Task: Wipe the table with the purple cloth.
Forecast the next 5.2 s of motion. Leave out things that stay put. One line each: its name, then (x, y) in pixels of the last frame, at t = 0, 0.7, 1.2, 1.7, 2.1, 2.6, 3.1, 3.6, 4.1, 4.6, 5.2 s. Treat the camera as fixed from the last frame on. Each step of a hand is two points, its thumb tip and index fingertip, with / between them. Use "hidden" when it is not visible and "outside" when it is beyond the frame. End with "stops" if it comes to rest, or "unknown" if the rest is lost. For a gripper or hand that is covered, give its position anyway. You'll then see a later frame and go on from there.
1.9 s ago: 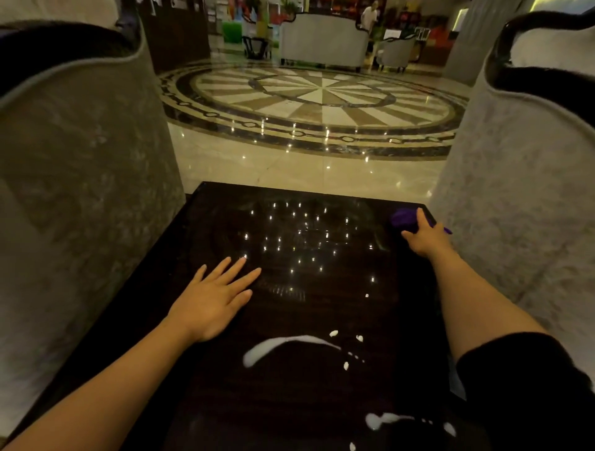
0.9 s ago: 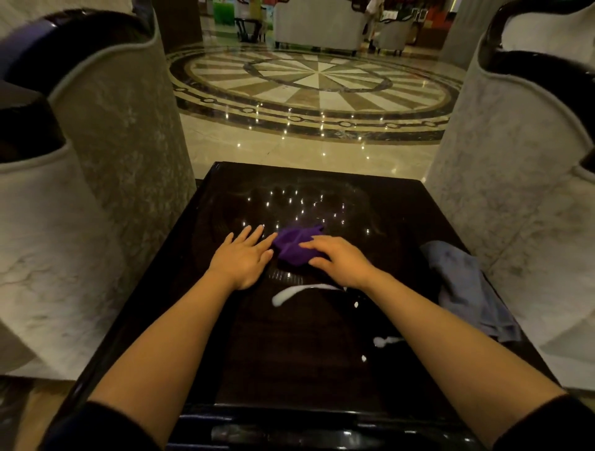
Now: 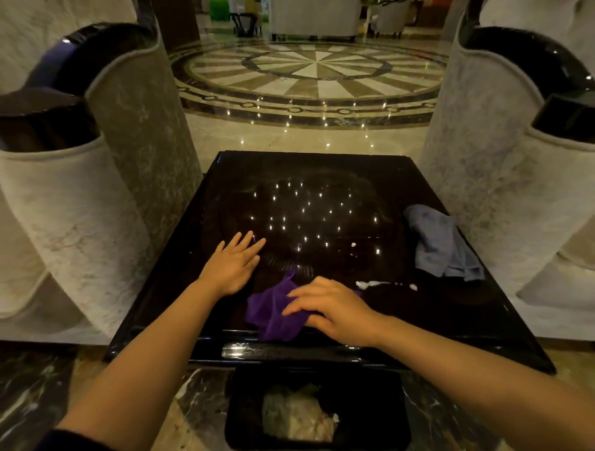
purple cloth: (279, 310) (333, 237) (353, 228) (369, 258) (344, 273) (302, 366) (362, 226) (349, 247) (308, 342) (321, 331) (327, 323)
left hand: (257, 255)/(262, 235) (260, 264)/(261, 243) stops
right hand: (293, 318)/(279, 308) (355, 241)/(340, 227) (357, 231)/(357, 219) (371, 264)/(361, 245) (342, 277)/(339, 256) (308, 377)/(297, 352) (369, 224)/(362, 212) (351, 249)/(348, 234) (313, 353)/(308, 328) (331, 370)/(328, 341) (334, 339)/(329, 314)

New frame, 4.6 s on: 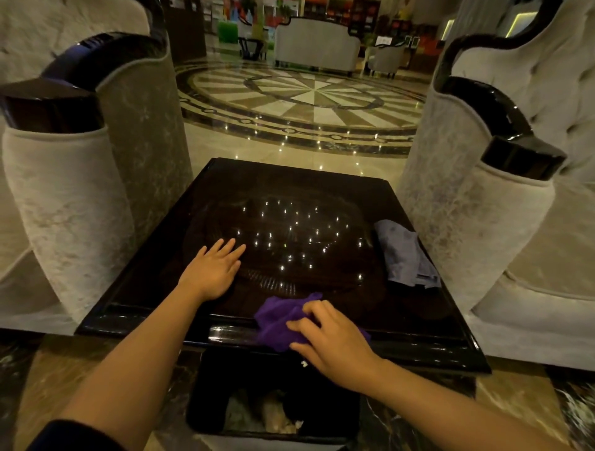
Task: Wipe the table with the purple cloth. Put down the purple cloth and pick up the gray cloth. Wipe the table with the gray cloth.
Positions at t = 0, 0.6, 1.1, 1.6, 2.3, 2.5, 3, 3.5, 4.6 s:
purple cloth: (288, 323) (294, 315) (344, 199) (375, 186) (381, 204) stops
gray cloth: (405, 255) (405, 255) (405, 255) (405, 255) (405, 255) (405, 255) (394, 248) (357, 268) (338, 205)
left hand: (238, 260)/(242, 241) (239, 260)/(243, 241) (260, 238)/(263, 221) (261, 235)/(266, 219) (260, 236)/(265, 220) (261, 235)/(264, 220) (244, 248)/(248, 230) (233, 259)/(238, 239) (233, 257)/(239, 239)
right hand: (293, 356)/(293, 330) (298, 326)/(296, 304) (345, 197)/(348, 189) (375, 182)/(381, 182) (382, 199)/(395, 179) (379, 225)/(394, 205) (383, 245)/(386, 226) (342, 265)/(332, 243) (341, 194)/(336, 178)

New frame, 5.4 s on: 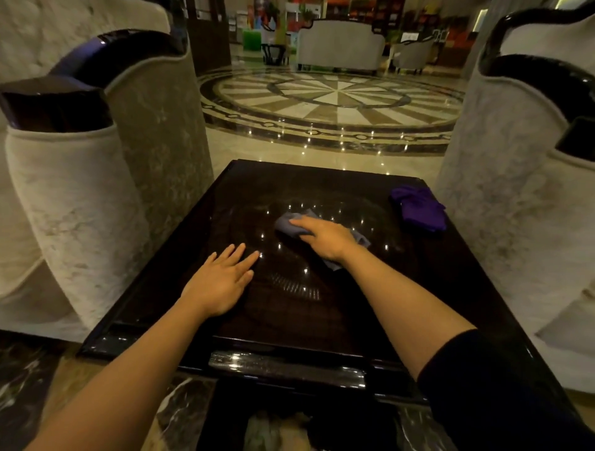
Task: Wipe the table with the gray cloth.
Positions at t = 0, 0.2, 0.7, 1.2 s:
gray cloth: (314, 236) (304, 261) (284, 353) (439, 246)
right hand: (301, 234)/(289, 218) (291, 267)/(273, 249) (276, 366)/(248, 354) (429, 226)/(421, 202)

